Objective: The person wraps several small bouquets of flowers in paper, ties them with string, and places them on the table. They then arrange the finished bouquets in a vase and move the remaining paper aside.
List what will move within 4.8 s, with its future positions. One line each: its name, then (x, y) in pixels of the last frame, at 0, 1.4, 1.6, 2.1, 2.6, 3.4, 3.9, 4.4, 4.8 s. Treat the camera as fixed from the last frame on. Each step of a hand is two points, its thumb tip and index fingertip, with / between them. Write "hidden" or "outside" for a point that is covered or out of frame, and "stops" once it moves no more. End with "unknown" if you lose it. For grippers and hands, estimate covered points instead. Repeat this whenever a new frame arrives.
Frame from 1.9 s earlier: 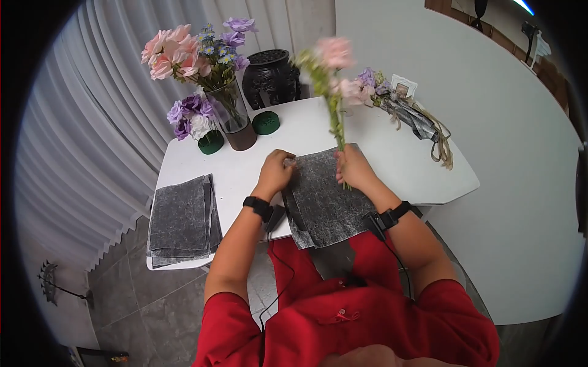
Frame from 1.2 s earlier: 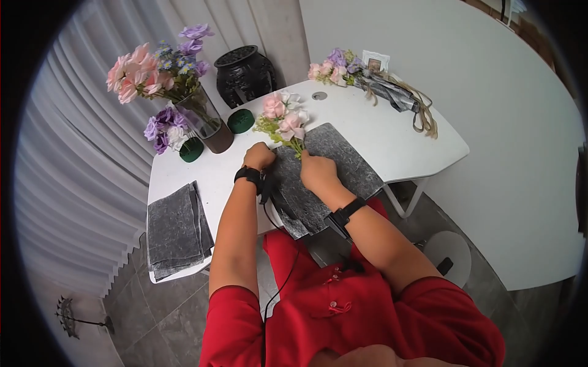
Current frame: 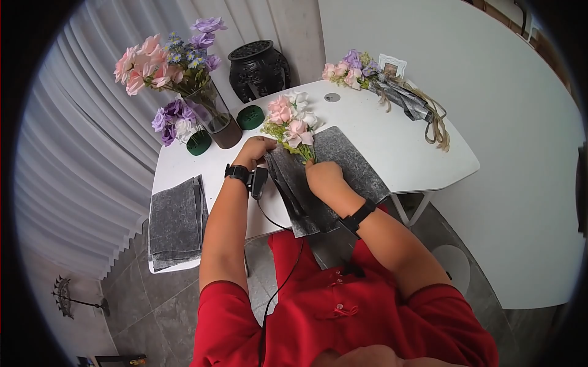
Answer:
pink and white flower bouquet: (293, 127) (290, 119) (289, 118) (268, 142) (255, 180) (245, 177) (250, 175) (257, 174) (250, 171)
gray wrapping paper sheet: (317, 187) (342, 168) (350, 166) (353, 165) (348, 173) (341, 169) stops
left hand: (274, 144)/(275, 144) (313, 136)/(311, 136) (313, 140)/(314, 135) (303, 168)/(309, 163) (306, 192)/(305, 185) (303, 176)/(301, 173) (306, 172)/(305, 172) (306, 188)/(303, 185) (301, 175)/(302, 170)
right hand: (315, 174)/(313, 160) (353, 146)/(352, 141) (317, 184)/(318, 179) (351, 185)/(348, 181) (362, 184)/(359, 183) (337, 192)/(335, 184) (334, 188)/(331, 180) (335, 187)/(330, 177) (333, 176)/(331, 171)

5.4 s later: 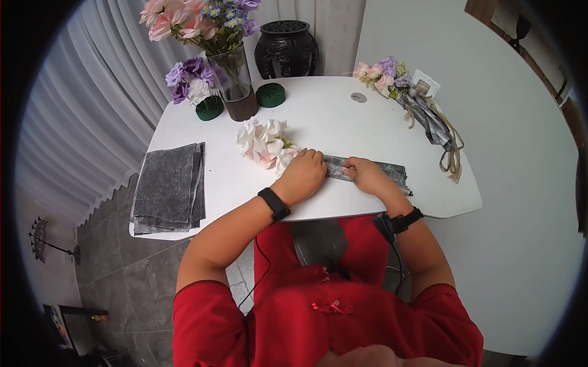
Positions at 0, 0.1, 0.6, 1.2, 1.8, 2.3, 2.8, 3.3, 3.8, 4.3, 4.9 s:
pink and white flower bouquet: (270, 146) (272, 144) (272, 139) (268, 136) (299, 123) (305, 112) (308, 97) (316, 95) stops
gray wrapping paper sheet: (364, 173) (365, 174) (366, 172) (358, 165) (351, 171) (347, 191) (324, 173) stops
wrapped pink flower bouquet: (407, 105) (407, 105) (407, 105) (407, 105) (407, 105) (407, 105) (407, 105) (407, 105) (403, 100) (391, 109) (389, 107)
wrapped purple flower bouquet: (416, 100) (416, 100) (416, 100) (416, 100) (416, 100) (416, 100) (416, 100) (416, 100) (411, 97) (404, 105) (406, 105)
left hand: (319, 172)/(317, 169) (319, 172)/(317, 169) (318, 170)/(319, 163) (328, 155)/(322, 150) (330, 163)/(327, 159) (323, 148)/(328, 157) (315, 130)/(322, 135) (319, 132)/(327, 136) stops
right hand: (344, 172)/(345, 166) (345, 174)/(346, 165) (348, 176)/(346, 170) (352, 161)/(351, 153) (351, 173)/(354, 165) (336, 177)/(340, 172) (325, 198)/(335, 172) (441, 146)/(442, 141) (422, 126)/(427, 112) (406, 117)/(415, 110) (432, 126)/(433, 124)

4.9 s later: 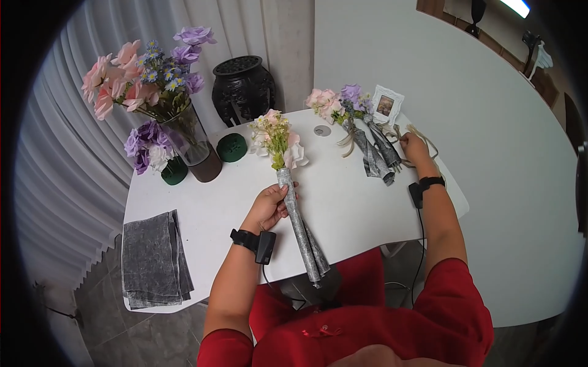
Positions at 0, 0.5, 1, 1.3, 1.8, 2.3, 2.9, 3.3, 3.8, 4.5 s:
pink and white flower bouquet: (277, 142) (277, 140) (276, 143) (274, 143) (263, 143) (267, 144) (266, 143) (258, 142) stops
length of jute twine: (419, 138) (408, 134) (427, 78) (406, 27) (358, 103) (335, 231) (325, 110) (339, 87) (356, 215) (350, 207)
left hand: (286, 185)/(296, 186) (286, 186)/(296, 184) (286, 186)/(297, 186) (285, 185)/(295, 185) (276, 181)/(287, 180) (276, 182)/(288, 181) (276, 182)/(288, 181) (272, 180)/(284, 177) stops
right hand: (403, 143)/(403, 141) (399, 137)/(401, 136) (428, 74)/(427, 77) (413, 16)/(408, 20) (390, 92)/(388, 97) (348, 217)/(342, 202) (322, 114)/(320, 107) (383, 81)/(379, 82) (398, 229)/(390, 205) (386, 214)/(386, 211)

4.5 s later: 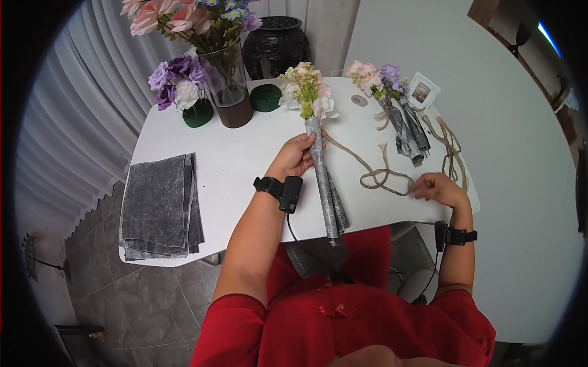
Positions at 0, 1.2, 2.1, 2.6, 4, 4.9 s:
pink and white flower bouquet: (307, 94) (299, 89) (326, 97) (327, 103) (336, 112) (331, 115)
gray wrapping paper sheet: (326, 183) (327, 179) (338, 194) (334, 196) (345, 201) (343, 203)
length of jute twine: (381, 178) (338, 152) (367, 171) (334, 146) stops
left hand: (314, 134)/(325, 134) (311, 132)/(322, 130) (329, 148)/(333, 147) (332, 151)/(327, 152) (339, 157)/(341, 141) (328, 150)/(331, 142)
right hand: (416, 192)/(416, 189) (333, 158)/(342, 146) (335, 147)/(334, 153) (333, 147)/(329, 144) (329, 152)/(325, 149) (329, 154)/(326, 150)

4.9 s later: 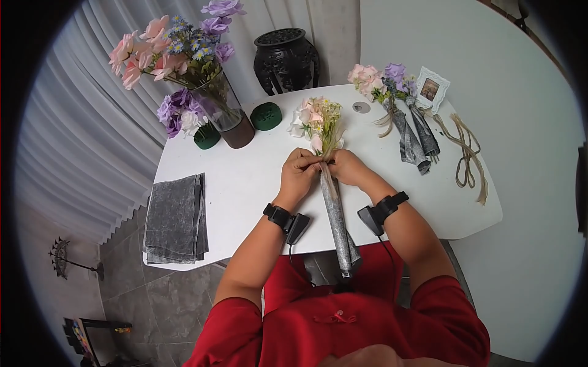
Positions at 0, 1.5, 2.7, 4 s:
gray wrapping paper sheet: (336, 218) (331, 219) (332, 223) (314, 219)
length of jute twine: (328, 158) (312, 152) (309, 160) (315, 170)
right hand: (320, 168)/(318, 164) (318, 165)/(313, 162) (330, 167)/(336, 171) (326, 164)/(325, 159)

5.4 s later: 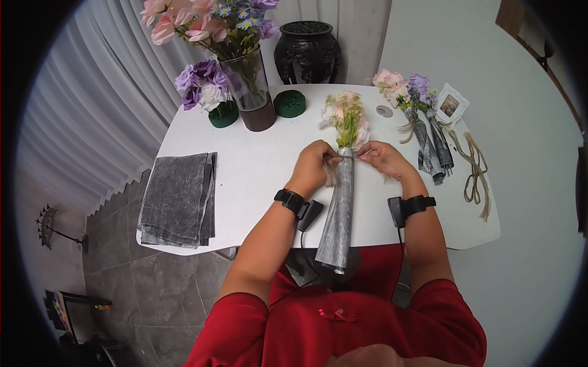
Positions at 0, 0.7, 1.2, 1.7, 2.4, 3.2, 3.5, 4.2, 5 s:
pink and white flower bouquet: (345, 122) (353, 124) (350, 121) (354, 124) (349, 122) (344, 126) (345, 125) (358, 117) (354, 108)
gray wrapping paper sheet: (340, 212) (330, 213) (327, 211) (333, 219) (329, 219) (339, 221) (339, 223) (345, 208) (369, 193)
length of jute twine: (344, 158) (344, 160) (346, 157) (343, 164) (332, 147) (344, 168) (349, 177) (351, 154) (357, 149)
left hand: (337, 160)/(332, 158) (334, 163)/(328, 163) (341, 158)/(336, 154) (347, 169)/(349, 161) (338, 149)/(345, 150) (343, 168)/(342, 166) (345, 175)/(345, 169) (341, 158)/(332, 158) (333, 163)/(344, 160)
right hand: (360, 159)/(358, 155) (361, 159)/(356, 157) (356, 160)/(362, 164) (345, 162)/(346, 163) (349, 158)/(347, 156) (355, 167)/(354, 164) (350, 161)/(344, 156) (365, 153)/(369, 151) (363, 174)/(372, 149)

